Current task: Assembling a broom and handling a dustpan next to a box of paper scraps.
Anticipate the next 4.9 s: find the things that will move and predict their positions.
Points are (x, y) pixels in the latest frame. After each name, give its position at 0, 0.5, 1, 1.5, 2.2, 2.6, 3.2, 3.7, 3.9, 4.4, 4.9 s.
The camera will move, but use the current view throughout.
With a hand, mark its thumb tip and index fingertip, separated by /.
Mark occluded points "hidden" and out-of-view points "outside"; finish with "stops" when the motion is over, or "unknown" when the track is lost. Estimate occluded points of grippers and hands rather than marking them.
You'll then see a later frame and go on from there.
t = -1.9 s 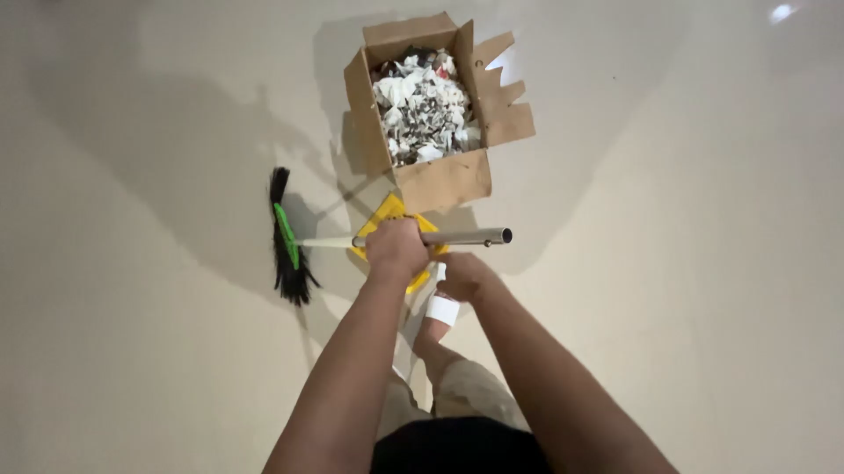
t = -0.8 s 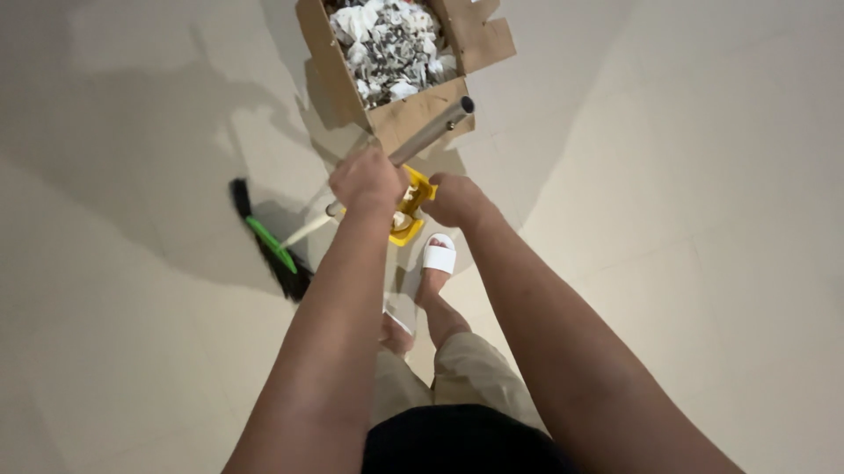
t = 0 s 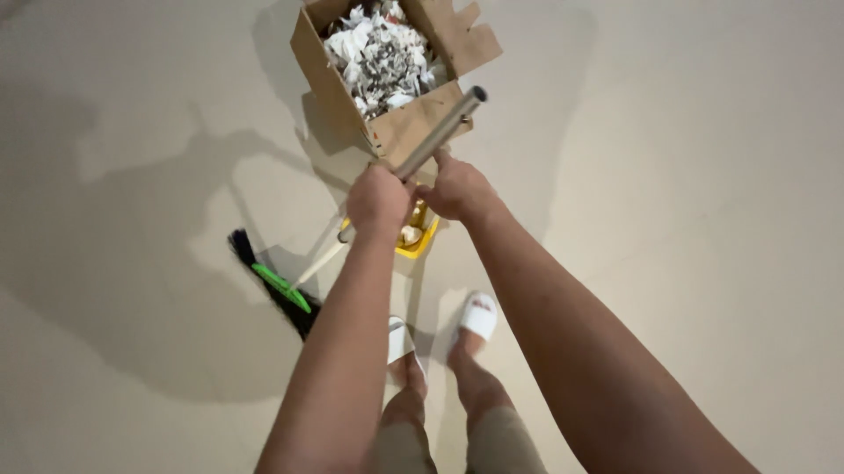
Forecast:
green broom with black bristles and metal handle: (344, 236) (365, 242) (362, 242) (324, 261) (332, 179) (329, 121) (319, 71) (373, 37) (401, 52) (416, 121) (422, 129)
yellow dustpan with long white handle: (409, 224) (412, 214) (427, 217) (428, 245) (507, 280) (476, 233) (431, 57) outside outside outside outside
left hand: (415, 181)/(396, 182) (421, 202)/(409, 206) (412, 198)/(399, 206) (389, 195)/(372, 202) (398, 125)/(366, 133) (384, 70)/(356, 82) outside/(348, 5) outside outside (421, 79)/(399, 41) (434, 69)/(419, 51)
right hand: (419, 194)/(436, 152) (442, 200)/(434, 181) (447, 191)/(448, 184) (468, 203)/(473, 186) (568, 139)/(575, 94) (594, 5)/outside outside outside outside (455, 19)/outside (440, 55)/(425, 35)

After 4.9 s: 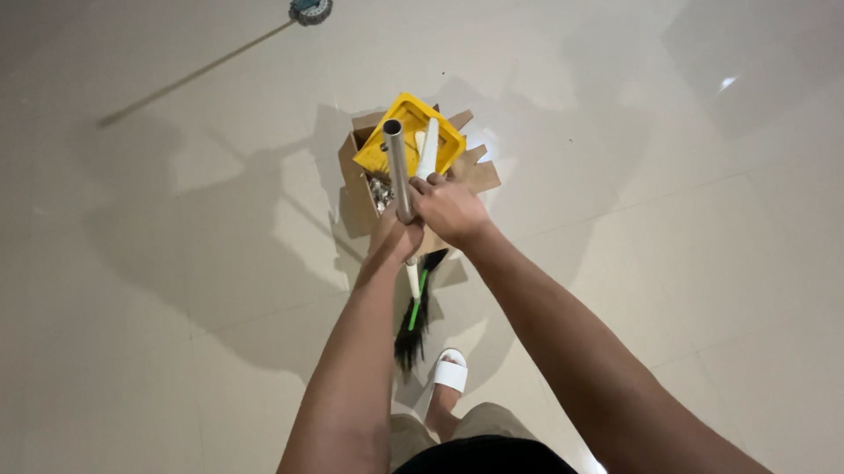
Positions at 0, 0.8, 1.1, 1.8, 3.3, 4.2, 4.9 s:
green broom with black bristles and metal handle: (409, 250) (409, 245) (407, 248) (387, 248) (391, 248) (384, 206) (398, 155)
yellow dustpan with long white handle: (413, 141) (429, 144) (429, 150) (401, 135) (416, 159) (404, 159) (417, 144)
left hand: (422, 210)/(416, 194) (424, 209)/(413, 190) (420, 209)/(419, 187) (400, 220)/(403, 212) (407, 221)/(401, 214) (401, 152)/(395, 154) (405, 110)/(409, 131)
right hand: (425, 205)/(416, 190) (433, 194)/(413, 180) (430, 185)/(423, 200) (413, 203)/(410, 209) (445, 159)/(440, 150) (421, 143)/(421, 132) (412, 114)/(414, 122)

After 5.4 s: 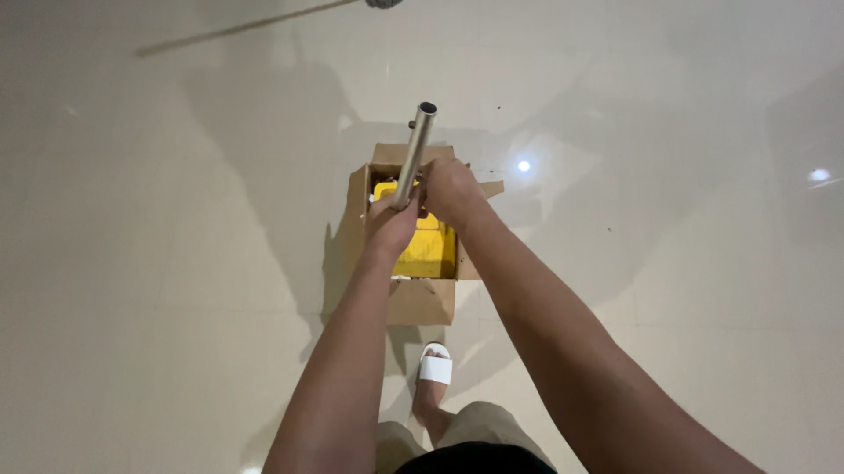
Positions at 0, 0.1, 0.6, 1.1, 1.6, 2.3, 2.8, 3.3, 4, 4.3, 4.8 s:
green broom with black bristles and metal handle: (394, 234) (393, 232) (387, 222) (386, 220) (383, 220) (377, 227) (364, 236) (365, 238) (357, 243) (357, 249) (355, 252)
yellow dustpan with long white handle: (422, 233) (420, 232) (417, 227) (416, 227) (415, 228) (412, 231) (408, 235) (407, 240) (404, 239) (406, 245) (401, 247)
left hand: (419, 188)/(419, 204) (421, 188)/(419, 203) (416, 177)/(412, 197) (415, 173)/(406, 201) (412, 173)/(406, 202) (405, 180)/(397, 214) (390, 190)/(389, 213) (390, 190)/(388, 210) (383, 200)/(381, 221) (384, 209)/(382, 227) (382, 210)/(379, 226)
right hand: (422, 194)/(421, 195) (422, 198)/(423, 193) (415, 185)/(422, 178) (418, 179)/(420, 176) (418, 182)/(421, 179) (409, 181)/(413, 166) (399, 178)/(408, 162) (404, 202)/(408, 181) (406, 152)/(409, 137) (404, 145)/(410, 130) (395, 154)/(400, 136)

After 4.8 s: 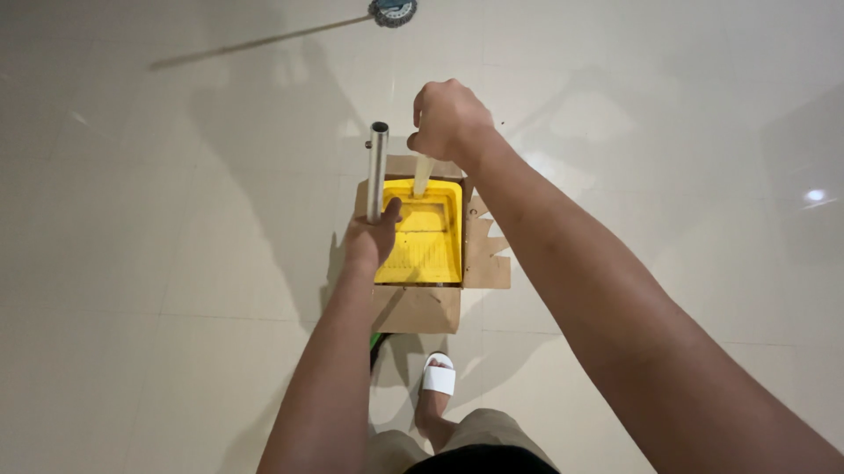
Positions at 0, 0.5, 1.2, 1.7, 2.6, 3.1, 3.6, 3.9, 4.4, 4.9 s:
green broom with black bristles and metal handle: (372, 242) (370, 240) (369, 242) (370, 241) (389, 223) (396, 216) (391, 216) (380, 225) (384, 225) (391, 212)
yellow dustpan with long white handle: (419, 233) (421, 234) (427, 229) (416, 229) (423, 231) (425, 227) (423, 227) (420, 231) (420, 216) (423, 212)
left hand: (399, 201)/(394, 218) (398, 197)/(393, 220) (393, 198)/(381, 219) (396, 197)/(394, 219) (416, 180)/(407, 202) (423, 172)/(414, 196) (415, 172)/(415, 186) (403, 184)/(401, 204) (412, 183)/(401, 209) (414, 175)/(416, 185)
right hand: (417, 143)/(421, 127) (431, 144)/(433, 129) (433, 126)/(440, 111) (406, 152)/(411, 136) (421, 161)/(421, 148) (422, 156)/(425, 145) (413, 170)/(421, 154) (425, 161)/(425, 144) (424, 137)/(417, 121) (441, 142)/(436, 127)

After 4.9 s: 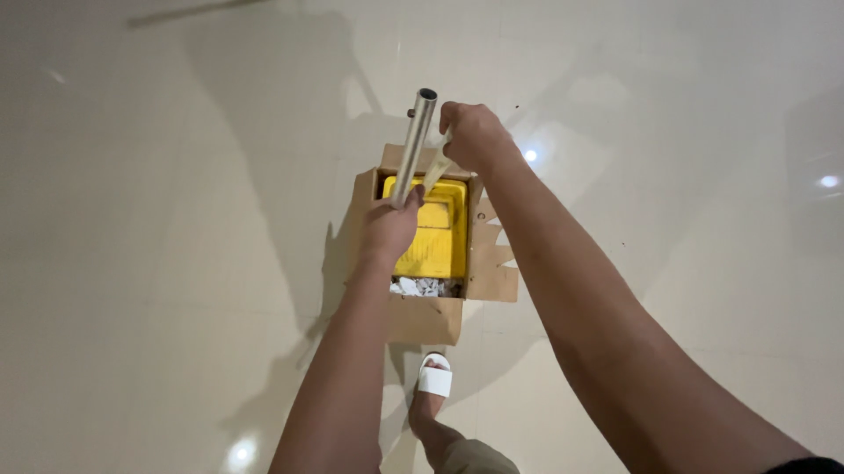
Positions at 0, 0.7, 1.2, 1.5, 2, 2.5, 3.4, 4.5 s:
green broom with black bristles and metal handle: (392, 229) (386, 242) (371, 266) (369, 275) (375, 279) (371, 293) (338, 372) outside
yellow dustpan with long white handle: (427, 228) (426, 228) (425, 246) (423, 246) (423, 247) (425, 246) (440, 236) (512, 437)
left hand: (418, 190)/(420, 198) (413, 204)/(415, 208) (400, 228)/(394, 242) (397, 231)/(398, 251) (406, 236)/(403, 253) (403, 258)/(398, 266) (368, 341)/(364, 334) (493, 470)/(477, 457)
right hand: (451, 149)/(446, 131) (442, 156)/(441, 135) (438, 192)/(440, 168) (449, 209)/(450, 185) (433, 213)/(433, 191) (439, 204)/(441, 179) (593, 240)/(648, 205) outside

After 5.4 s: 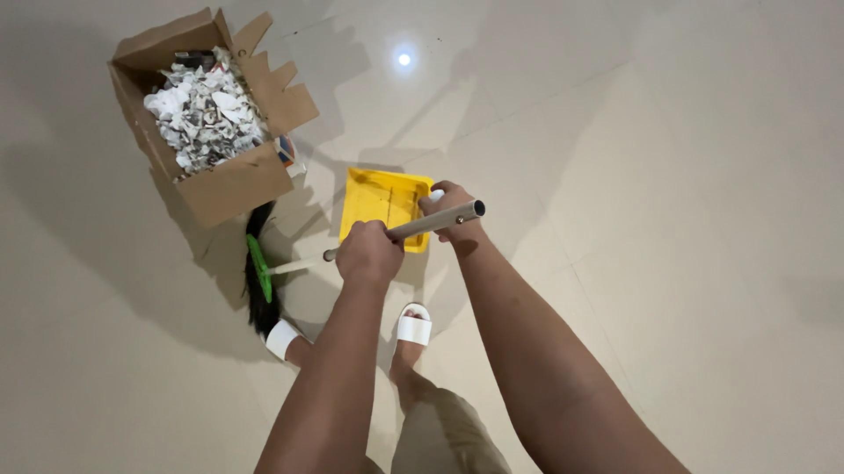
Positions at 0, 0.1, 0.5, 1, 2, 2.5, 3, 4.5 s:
green broom with black bristles and metal handle: (331, 255) (330, 253) (324, 242) (324, 233) (187, 265) outside outside outside
yellow dustpan with long white handle: (388, 208) (389, 202) (385, 187) (386, 183) (374, 198) stops
left hand: (398, 239)/(383, 240) (396, 235)/(382, 235) (388, 216)/(373, 221) (384, 214)/(374, 215) (232, 232)/(228, 240) outside outside outside
right hand: (422, 200)/(434, 192) (419, 196)/(431, 188) (407, 180)/(417, 171) (414, 165)/(427, 159) (116, 311)/(94, 287) outside outside outside

